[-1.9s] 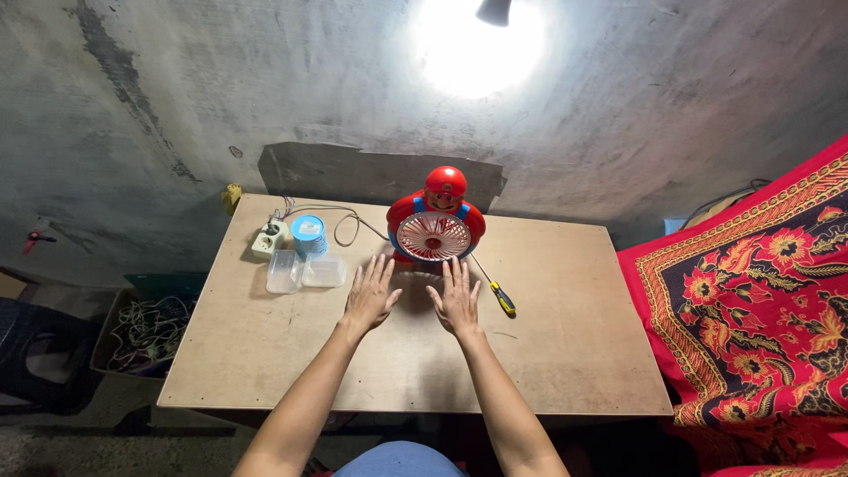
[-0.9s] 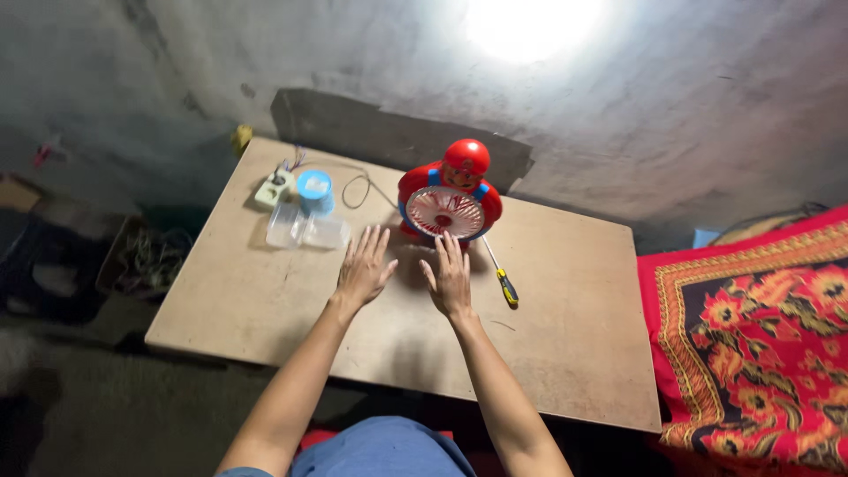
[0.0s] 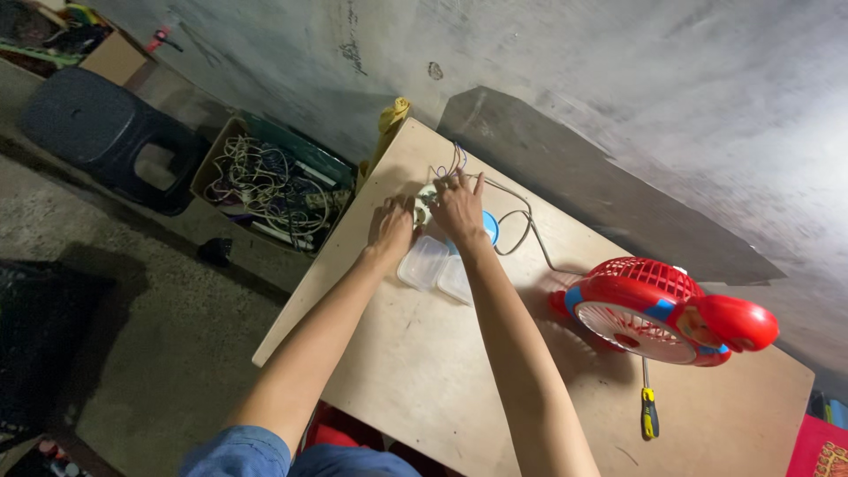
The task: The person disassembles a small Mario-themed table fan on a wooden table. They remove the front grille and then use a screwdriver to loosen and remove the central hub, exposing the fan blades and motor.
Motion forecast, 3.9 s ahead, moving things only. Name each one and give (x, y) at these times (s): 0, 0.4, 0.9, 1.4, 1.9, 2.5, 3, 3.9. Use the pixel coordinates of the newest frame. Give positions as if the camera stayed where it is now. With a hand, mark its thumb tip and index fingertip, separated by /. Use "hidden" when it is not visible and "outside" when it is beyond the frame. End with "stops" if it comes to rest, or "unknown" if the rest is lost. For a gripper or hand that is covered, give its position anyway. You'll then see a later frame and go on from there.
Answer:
Mario-themed table fan: (645, 315) (645, 315) (645, 315) (645, 315) (645, 315) (645, 315) (645, 315) (611, 303)
gray power plug with cord: (436, 193) (429, 186) (427, 186) (427, 186) (428, 187) (455, 164) stops
left hand: (419, 225)/(413, 195) (422, 217)/(413, 187) (421, 216)/(411, 187) (421, 219)/(411, 186) (420, 220)/(408, 185) (414, 213)/(412, 188) (465, 205)/(456, 166) (577, 282)/(579, 244)
right hand: (433, 203)/(437, 181) (431, 188)/(436, 190) (430, 194)/(436, 191) (431, 180)/(435, 183) (427, 191)/(433, 191) (473, 180)/(489, 155) (533, 278)/(553, 259) (620, 326)/(674, 317)

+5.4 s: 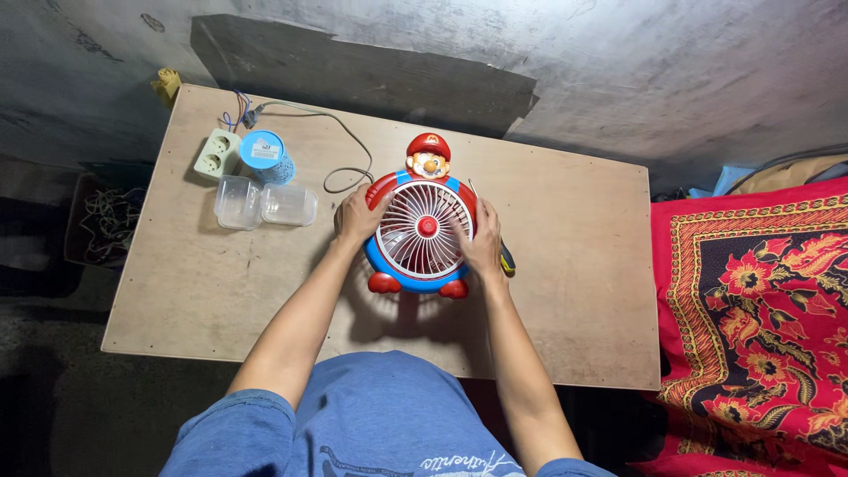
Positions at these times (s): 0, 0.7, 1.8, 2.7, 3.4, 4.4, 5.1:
left hand: (392, 193)/(376, 189) (418, 225)/(442, 220) (432, 234)/(422, 212) (417, 228)/(434, 218) (413, 231)/(441, 209) (428, 231)/(441, 199) (428, 227)/(415, 200)
right hand: (451, 220)/(481, 197) (421, 260)/(453, 209) (426, 264)/(459, 212) (437, 262)/(450, 218) (433, 260)/(449, 217) stops

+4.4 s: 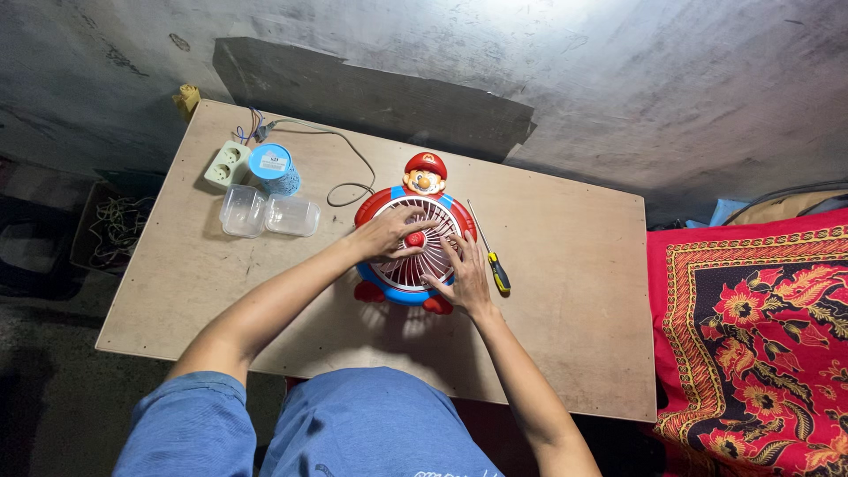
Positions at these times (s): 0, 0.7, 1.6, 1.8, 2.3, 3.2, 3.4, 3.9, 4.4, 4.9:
left hand: (424, 252)/(438, 222) (424, 249)/(413, 222) (425, 247)/(414, 223) (425, 245)/(411, 218) (414, 249)/(425, 237) (407, 248)/(431, 236) (416, 250)/(427, 233) (424, 248)/(415, 219) (414, 250)/(429, 237) (422, 251)/(412, 223)

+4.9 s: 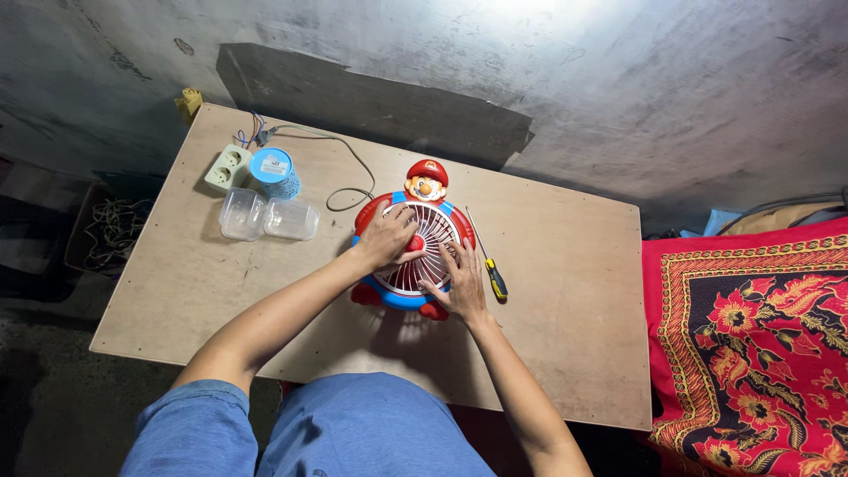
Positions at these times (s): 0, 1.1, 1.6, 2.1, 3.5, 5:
small red hub cap: (415, 242) (414, 244) (416, 246) (413, 245) (417, 241) (408, 210)
left hand: (421, 254)/(411, 226) (416, 260)/(433, 230) (417, 258)/(416, 236) (420, 255)/(427, 224) (420, 254)/(411, 230) (411, 218)/(408, 209)

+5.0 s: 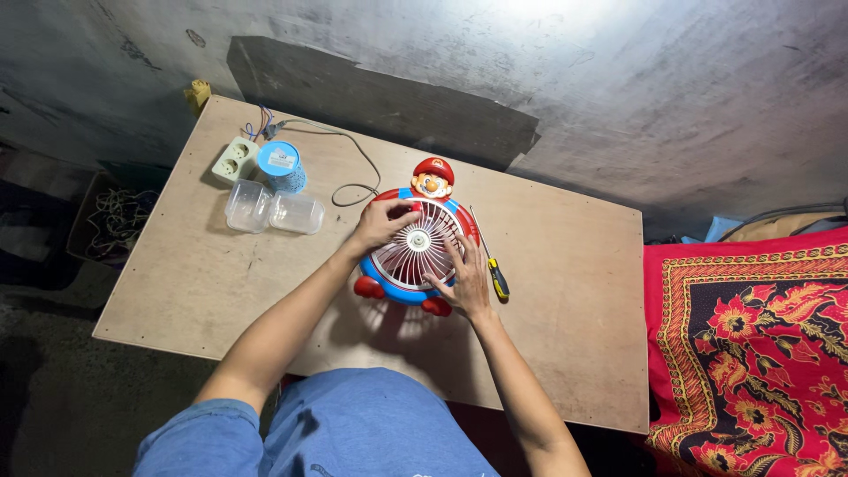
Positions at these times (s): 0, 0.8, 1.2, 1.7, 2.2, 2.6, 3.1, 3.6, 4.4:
small red hub cap: (415, 208) (352, 238) (302, 242) (290, 250) (276, 254) stops
yellow and black screwdriver: (494, 265) (494, 265) (494, 265) (494, 265) (494, 265) (494, 265) (498, 260) (530, 242) (466, 190)
left hand: (418, 216)/(414, 206) (347, 239)/(364, 232) (277, 247)/(263, 223) (268, 258)/(257, 234) (332, 239)/(329, 211) (432, 247)/(434, 217) (474, 255)/(475, 226) (492, 237)/(498, 209) (402, 197)/(408, 186)
right hand: (426, 278)/(447, 237) (349, 255)/(350, 224) (305, 255)/(307, 232) (293, 260)/(295, 238) (361, 230)/(378, 205) (499, 245)/(513, 232) (495, 268)/(500, 254) (529, 252)/(532, 237) (483, 210)/(523, 178)

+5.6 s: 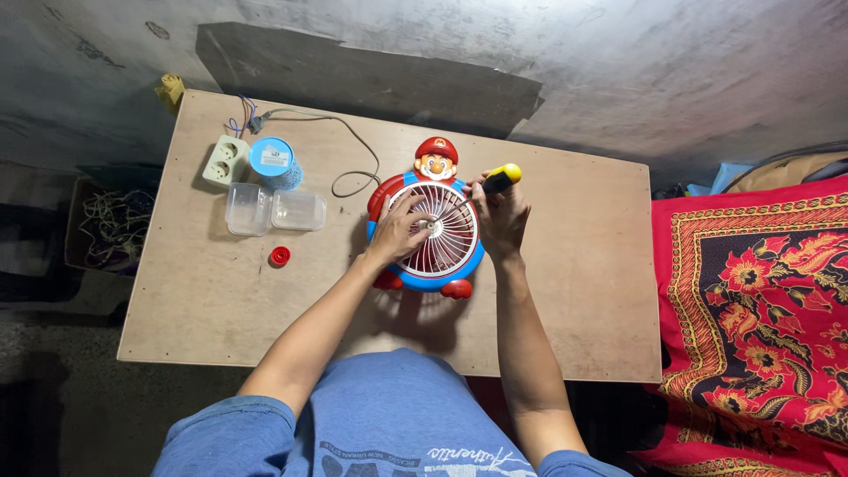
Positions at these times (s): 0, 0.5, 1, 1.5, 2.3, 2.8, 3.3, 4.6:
yellow and black screwdriver: (484, 189) (479, 192) (456, 193) (452, 201) (457, 210) (447, 218) (449, 205) (449, 214)
left hand: (428, 233)/(430, 221) (431, 235)/(431, 225) (430, 232)/(434, 220) (436, 235)/(440, 224) (425, 238)/(431, 214) (397, 203)/(380, 185) (400, 195)/(389, 178) (402, 200)/(392, 180)
right hand: (478, 185)/(483, 176) (474, 189)/(478, 180) (444, 198)/(476, 156) (450, 191)/(476, 202) (462, 205)/(467, 202) (458, 217)/(474, 214) (458, 202)/(471, 209) (457, 203)/(476, 210)

